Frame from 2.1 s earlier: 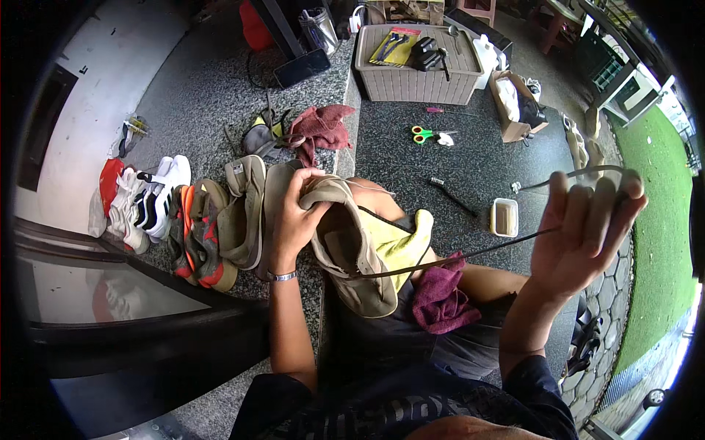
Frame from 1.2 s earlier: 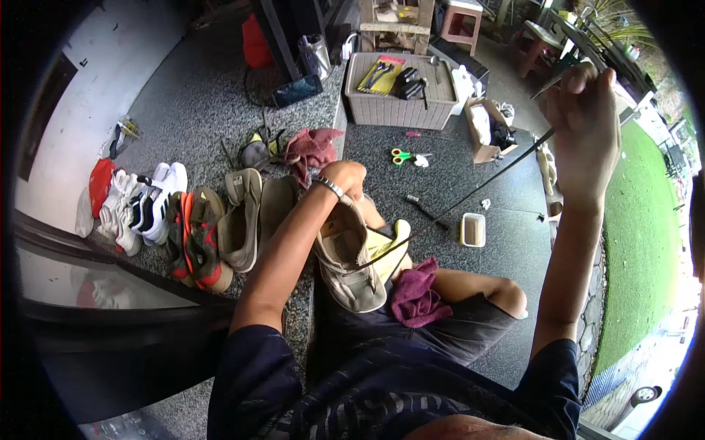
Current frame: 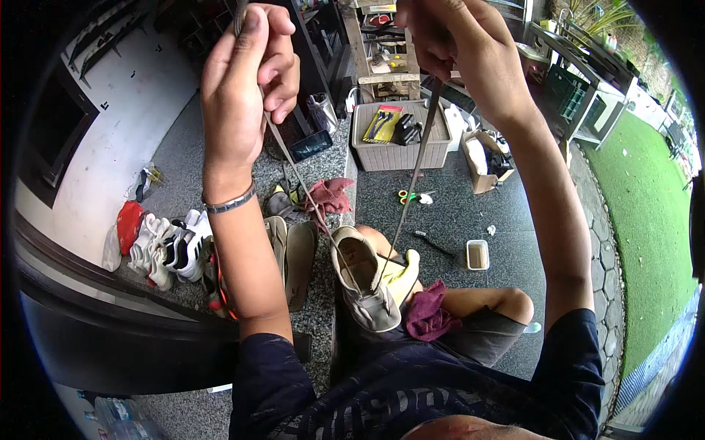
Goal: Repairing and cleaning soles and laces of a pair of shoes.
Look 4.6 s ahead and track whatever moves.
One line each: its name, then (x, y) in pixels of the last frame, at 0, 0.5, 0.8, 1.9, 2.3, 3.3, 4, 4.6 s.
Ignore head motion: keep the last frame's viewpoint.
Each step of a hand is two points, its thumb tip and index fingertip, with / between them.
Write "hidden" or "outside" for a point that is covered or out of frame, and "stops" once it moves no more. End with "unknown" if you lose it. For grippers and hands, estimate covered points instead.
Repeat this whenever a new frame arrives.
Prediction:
beige canvas sneaker: (365, 280) (363, 296) (364, 292) (360, 276) (361, 278) (371, 290) (360, 287) (366, 285)
grey-brown flat shoelace: (416, 170) (394, 154) (377, 168) (436, 239) (409, 237) (436, 206) (416, 273) (448, 290)
left hand: (248, 12)/(294, 30) outside outside (336, 258)/(326, 257) (336, 246)/(342, 239) (423, 226)/(433, 202) (359, 291)/(353, 289) (368, 290)/(363, 289)
right hand: outside/(429, 33) outside/(357, 15) outside/(336, 13) (476, 56)/(475, 39) (362, 47)/(362, 59) (397, 249)/(385, 249) (505, 218)/(489, 214) (580, 246)/(566, 249)

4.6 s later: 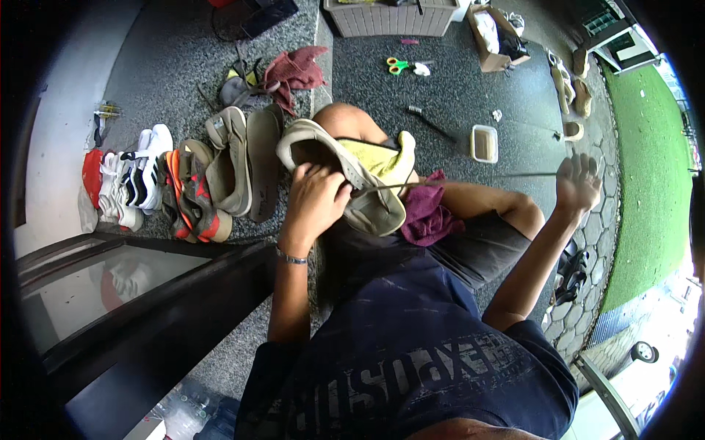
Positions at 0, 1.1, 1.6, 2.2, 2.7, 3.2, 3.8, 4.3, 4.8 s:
grey-brown flat shoelace: (446, 180) (407, 176) (371, 188) (385, 192) (384, 194) (372, 193) (364, 193) (364, 200) (358, 199)
left hand: (349, 186)/(342, 183) (351, 178)/(353, 171) (350, 185)/(352, 196) (363, 193)/(358, 199) (361, 185)/(358, 194) (362, 184)/(358, 195) (348, 191)/(356, 198) (354, 199)/(357, 207) (355, 199)/(354, 205)
right hand: (604, 173)/(591, 171) (468, 152)/(463, 158) (372, 196)/(376, 190) (381, 211)/(386, 199) (391, 195)/(394, 195) (378, 198)/(381, 194) (375, 199)/(371, 189) (372, 208)/(372, 200) (373, 202)/(363, 176)

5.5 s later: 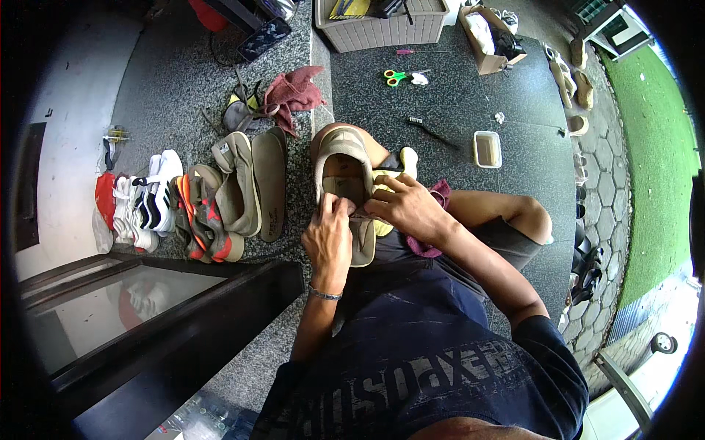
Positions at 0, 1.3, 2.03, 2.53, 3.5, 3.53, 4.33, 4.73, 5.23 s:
beige canvas sneaker: (345, 192) (356, 203) (356, 202) (353, 201) (352, 201) (353, 202) (354, 199) (352, 196) (352, 191)
grey-brown flat shoelace: (357, 216) (279, 192) (371, 227) (372, 227) (351, 220) (351, 220) (365, 219) (365, 217) (370, 214)
left hand: (341, 213)/(345, 205) (138, 167)/(137, 163) (355, 215)/(351, 208) (346, 209)/(344, 205) (340, 194)/(337, 187) (342, 196)/(341, 188) (359, 215)/(354, 210) (355, 213)/(348, 208) (368, 211)/(358, 209)
right hand: (377, 214)/(370, 204) (383, 220)/(381, 208) (383, 234)/(394, 203) (377, 238)/(386, 212) (385, 227)/(391, 210) (385, 227)/(391, 210) (379, 215)/(374, 204) (382, 226)/(376, 213) (387, 222)/(379, 208)

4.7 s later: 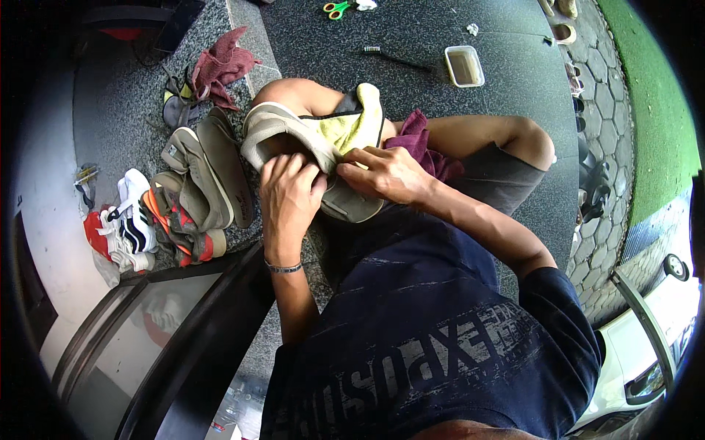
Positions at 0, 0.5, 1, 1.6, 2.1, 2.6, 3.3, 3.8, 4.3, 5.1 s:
grey-brown flat shoelace: (334, 176) (339, 171) (338, 169) (349, 174) (337, 178) (343, 176) (340, 177) (331, 178) (348, 185) (341, 189)
left hand: (322, 176)/(313, 172) (335, 169)/(324, 170) (331, 163)/(322, 167) (333, 162)/(323, 165) (329, 178)/(320, 165) (336, 175)/(329, 162) (327, 174)/(324, 165) (326, 177)/(317, 168) (331, 179)/(329, 166) (324, 187)/(317, 175)
right hand: (356, 180)/(346, 169) (361, 174)/(349, 161) (364, 171)/(347, 157) (349, 162)/(353, 171) (348, 179)/(350, 167) (351, 164)/(356, 161) (352, 170)/(356, 163) (347, 177)/(345, 164) (352, 175)/(352, 179) (350, 186)/(352, 177)

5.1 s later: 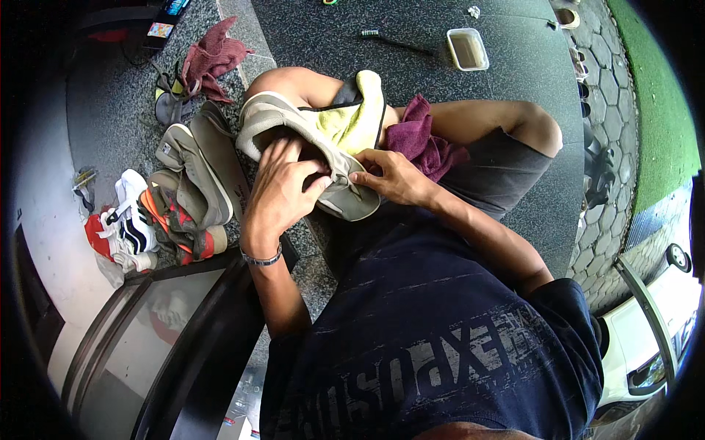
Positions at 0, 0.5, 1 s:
grey-brown flat shoelace: (342, 179) (315, 179) (313, 181)
left hand: (323, 179)/(316, 166) (292, 160)/(291, 148) (275, 156)/(275, 142)

